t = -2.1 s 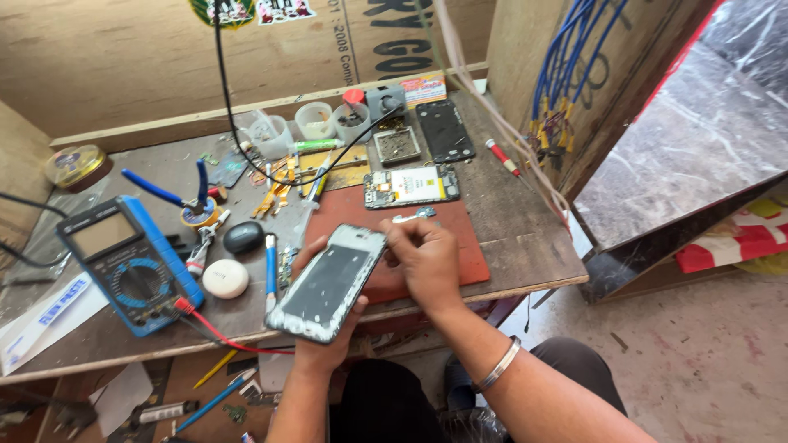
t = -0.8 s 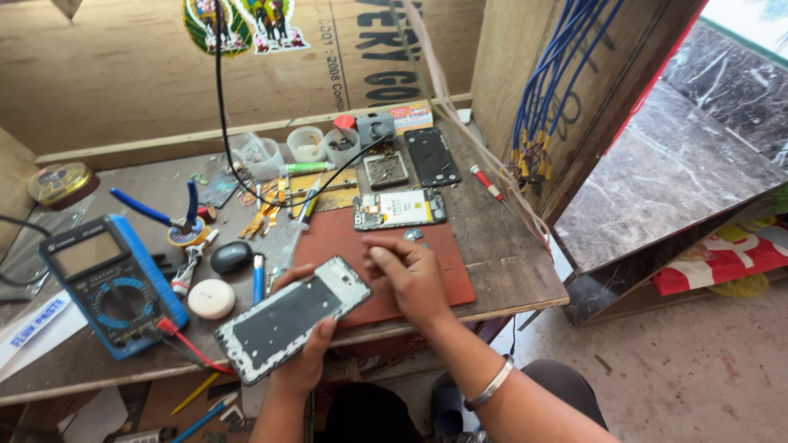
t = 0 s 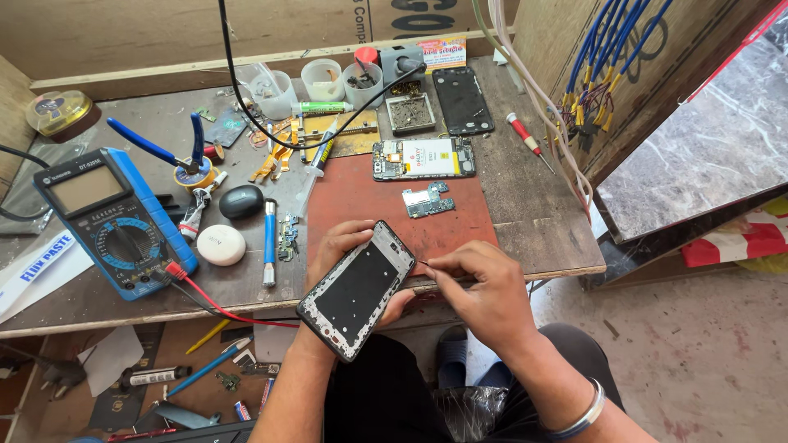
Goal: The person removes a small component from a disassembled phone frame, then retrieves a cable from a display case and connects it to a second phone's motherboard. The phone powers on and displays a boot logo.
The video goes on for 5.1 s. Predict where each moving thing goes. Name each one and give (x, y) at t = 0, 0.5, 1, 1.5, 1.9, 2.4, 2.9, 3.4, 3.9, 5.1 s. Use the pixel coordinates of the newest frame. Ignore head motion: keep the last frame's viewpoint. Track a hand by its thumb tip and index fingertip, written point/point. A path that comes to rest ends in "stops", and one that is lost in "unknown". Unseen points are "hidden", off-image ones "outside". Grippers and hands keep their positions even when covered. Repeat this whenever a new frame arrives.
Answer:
tiny thin phone component: (422, 262) (419, 261) (419, 256) (416, 251) (418, 255) (415, 253) (418, 249) (419, 257) (398, 233) (399, 228)
left hand: (411, 293)/(369, 234) (408, 284)/(364, 232) (405, 282)/(367, 230) stops
right hand: (433, 271)/(434, 260) (430, 267)/(429, 258) (427, 261)/(427, 255) (422, 252)/(424, 248) (426, 259)/(426, 255) (426, 260)/(426, 254) (427, 255)/(430, 253) (427, 262)/(429, 258) (403, 238)/(406, 232) (406, 236)/(406, 227)

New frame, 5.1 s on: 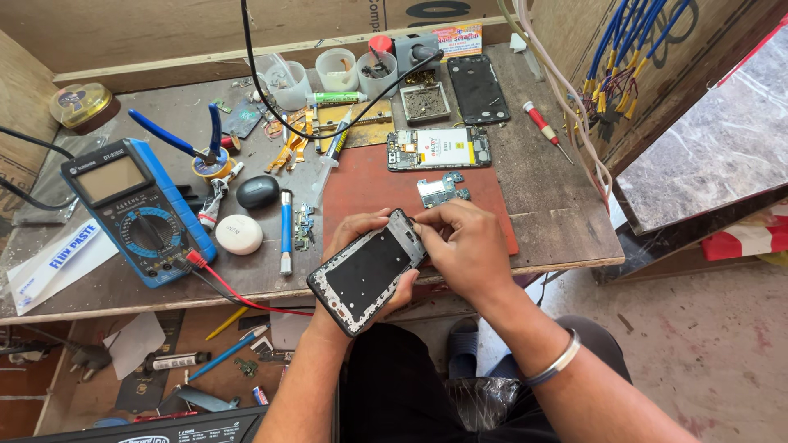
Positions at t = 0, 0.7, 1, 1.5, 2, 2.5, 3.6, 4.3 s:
black and silver phone frame: (368, 272) (363, 263) (346, 259) (334, 263) (333, 260) (332, 238) (460, 244) (549, 187)
tiny thin phone component: (412, 219) hidden hidden hidden hidden hidden (538, 245) (508, 224)
left hand: (415, 273)/(385, 220) (406, 274)/(382, 214) (381, 270)/(361, 214) (360, 278)/(360, 226) (357, 273)/(360, 224) (330, 234)/(336, 182) (454, 238)/(432, 191) (433, 213)/(425, 180)
right hand: (420, 227)/(420, 218) (438, 197)/(441, 179) (428, 230)/(418, 217) (416, 221)/(422, 243) (413, 252)/(406, 244) (435, 217)/(421, 208) (544, 258)/(541, 247) (525, 238)/(523, 226)

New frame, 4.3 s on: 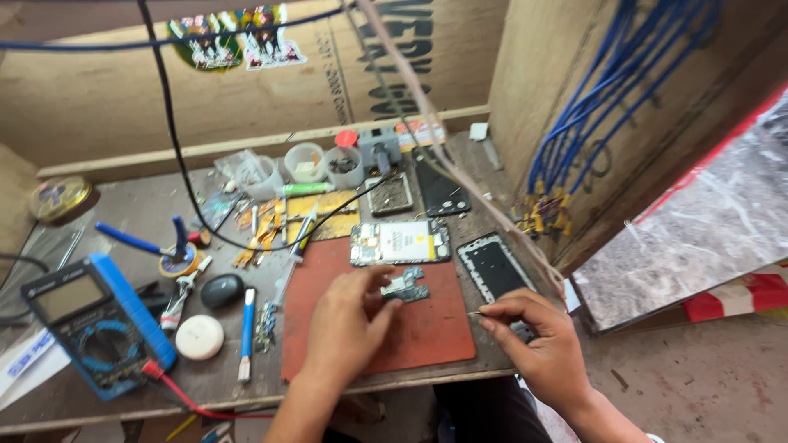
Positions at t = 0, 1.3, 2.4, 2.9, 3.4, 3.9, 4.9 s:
tiny thin phone component: (474, 313) hidden hidden hidden hidden hidden (431, 316)
small blue-green circuit board: (405, 285) (376, 318) (377, 319) (376, 320) (374, 320) (375, 317) (375, 309)
left hand: (398, 303)/(391, 269) (372, 337)/(344, 284) (375, 338)/(357, 292) (375, 340)/(353, 287) (375, 339)/(353, 287) (365, 331)/(352, 284) (370, 326)/(375, 310)
right hand: (491, 327)/(489, 315) (410, 346)/(404, 301) (410, 350)/(421, 325) (410, 356)/(413, 309) (403, 369)/(391, 314) (430, 319)/(424, 309) outside

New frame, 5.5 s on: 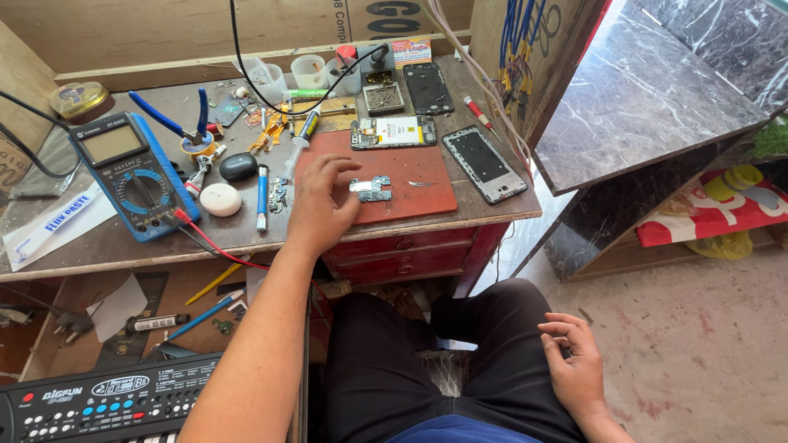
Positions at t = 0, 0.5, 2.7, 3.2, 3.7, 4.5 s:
opened black phone with blue-labelled battery: hidden hidden hidden outside outside (366, 252)
left hand: (351, 194)/(353, 168) (335, 191)/(333, 177) unknown
right hand: (544, 334)/(541, 326) (574, 344)/(573, 337) outside outside outside (409, 252)/(415, 231)

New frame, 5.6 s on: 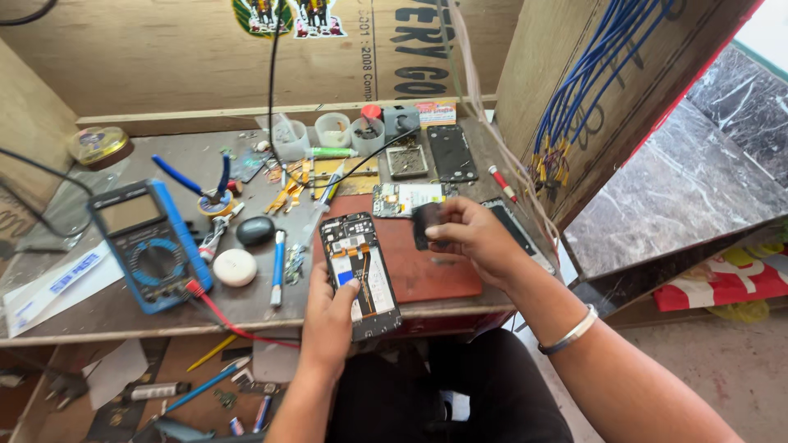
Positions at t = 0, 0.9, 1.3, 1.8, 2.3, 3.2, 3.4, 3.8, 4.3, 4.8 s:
opened black phone with blue-labelled battery: (359, 274) (392, 264) stops
dark motherboard with metal shields: (428, 225) (410, 207) (400, 208) (397, 217) (396, 222) stops
left hand: (353, 281)/(352, 263) (385, 272)/(382, 246) (385, 277)/(385, 247) stops
right hand: (430, 236)/(428, 217) (438, 226)/(420, 205) (424, 211)/(420, 191) (418, 222)/(407, 207) (412, 221)/(403, 208) (413, 214)/(404, 209) (412, 215)/(404, 210) (414, 214)/(405, 208) (417, 214)/(407, 211) (413, 219)/(402, 212)

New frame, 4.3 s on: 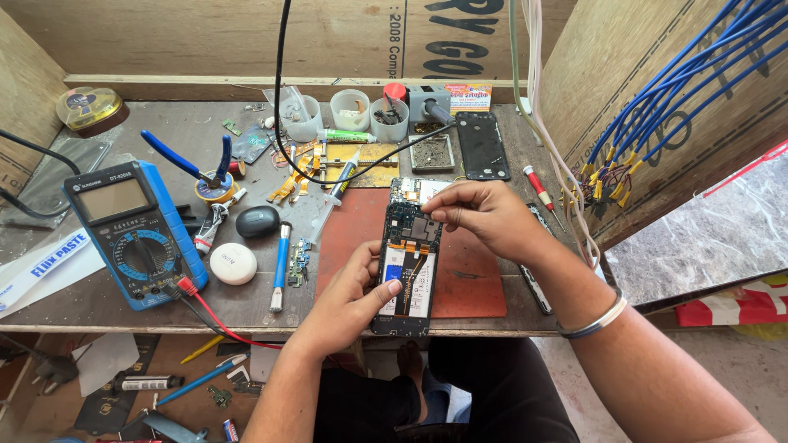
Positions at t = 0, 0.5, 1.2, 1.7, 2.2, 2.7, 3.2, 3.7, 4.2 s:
opened black phone with blue-labelled battery: (405, 269) (406, 271) (405, 273) (405, 274) (397, 290) (399, 286) stops
dark motherboard with metal shields: (414, 224) (414, 225) (410, 227) (412, 228) (399, 242) (391, 241) stops
left hand: (398, 284)/(400, 249) (398, 285)/(400, 250) (398, 286)/(401, 250) (396, 286)/(400, 253) (383, 263)/(395, 246) stops
right hand: (438, 214)/(427, 209) (433, 221)/(422, 212) (416, 234)/(423, 210) (426, 228)/(421, 211) (415, 242)/(406, 223) (428, 253)/(432, 241) (421, 243)/(429, 237) (418, 244)/(422, 232) (425, 239)/(438, 229)

